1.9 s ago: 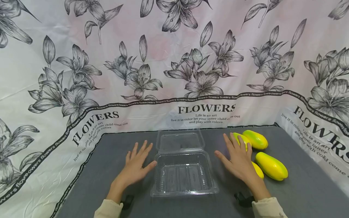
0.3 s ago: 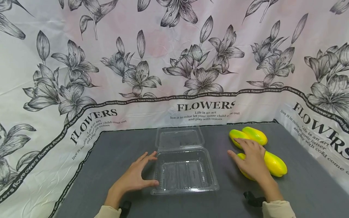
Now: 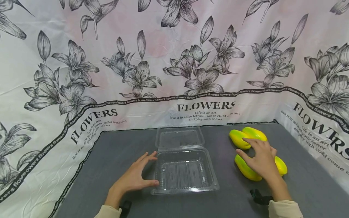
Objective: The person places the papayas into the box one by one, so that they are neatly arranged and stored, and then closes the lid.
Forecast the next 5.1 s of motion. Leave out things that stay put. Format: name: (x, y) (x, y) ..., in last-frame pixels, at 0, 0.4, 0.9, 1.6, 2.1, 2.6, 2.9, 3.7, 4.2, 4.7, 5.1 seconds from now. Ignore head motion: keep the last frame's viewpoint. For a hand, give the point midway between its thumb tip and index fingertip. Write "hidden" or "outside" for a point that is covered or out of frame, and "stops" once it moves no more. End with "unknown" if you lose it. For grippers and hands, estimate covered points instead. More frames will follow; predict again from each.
yellow-green papaya: (277, 165) (277, 165) (277, 165) (277, 165) (269, 163) (269, 163) (269, 162) (266, 153) (261, 151) (256, 148) (249, 144)
right hand: (241, 144) (251, 144) (263, 146) (269, 151) (267, 153) (268, 153) (268, 153) (264, 147) (260, 145) (254, 143) (249, 140)

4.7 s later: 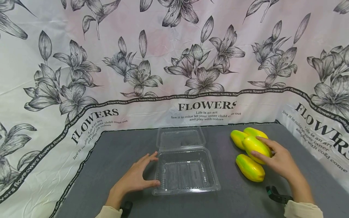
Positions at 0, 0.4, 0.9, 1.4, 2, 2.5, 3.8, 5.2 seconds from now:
yellow-green papaya: (257, 150) (251, 146) (243, 141) (229, 137) (210, 134) (192, 138) (169, 159) (169, 161)
right hand: (256, 144) (250, 140) (242, 136) (229, 132) (210, 131) (192, 136) (168, 156) (170, 156)

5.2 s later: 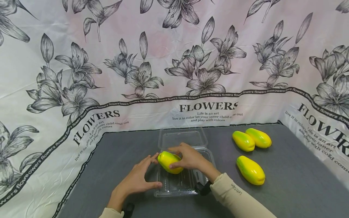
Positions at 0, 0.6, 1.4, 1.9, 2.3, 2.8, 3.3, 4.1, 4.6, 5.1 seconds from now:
yellow-green papaya: (251, 170) (251, 170) (251, 170) (251, 170) (251, 170) (251, 170) (251, 170) (251, 170) (250, 170) (246, 163)
right hand: (171, 157) (179, 153) (204, 151) (217, 151) (223, 155) (233, 156) (244, 157) (244, 161) (245, 161) (242, 155)

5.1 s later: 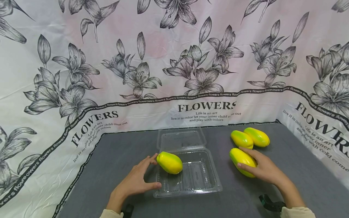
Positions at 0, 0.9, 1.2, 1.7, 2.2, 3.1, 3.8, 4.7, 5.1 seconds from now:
yellow-green papaya: (243, 162) (226, 150) (219, 149) (207, 152) (195, 155) (177, 169) (172, 176) (172, 180) (172, 181)
right hand: (240, 155) (224, 146) (218, 145) (207, 149) (195, 152) (177, 166) (172, 174) (173, 177) (173, 176)

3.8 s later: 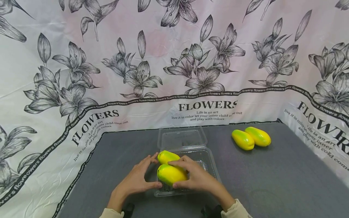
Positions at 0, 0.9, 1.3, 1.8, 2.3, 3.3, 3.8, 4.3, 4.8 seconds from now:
right hand: (173, 173) (173, 176) (174, 176) (177, 171) (185, 162) (217, 145) (230, 138) (239, 135) (241, 134)

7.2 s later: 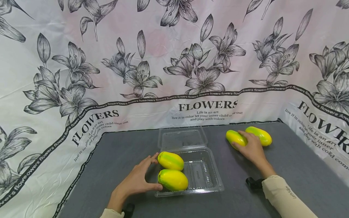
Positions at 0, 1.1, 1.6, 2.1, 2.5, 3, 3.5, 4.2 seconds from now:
yellow-green papaya: (237, 140) (227, 140) (219, 141) (210, 144) (204, 149) (198, 155) (196, 160) (196, 161)
right hand: (238, 137) (228, 136) (221, 138) (212, 141) (207, 146) (201, 153) (198, 158) (199, 159)

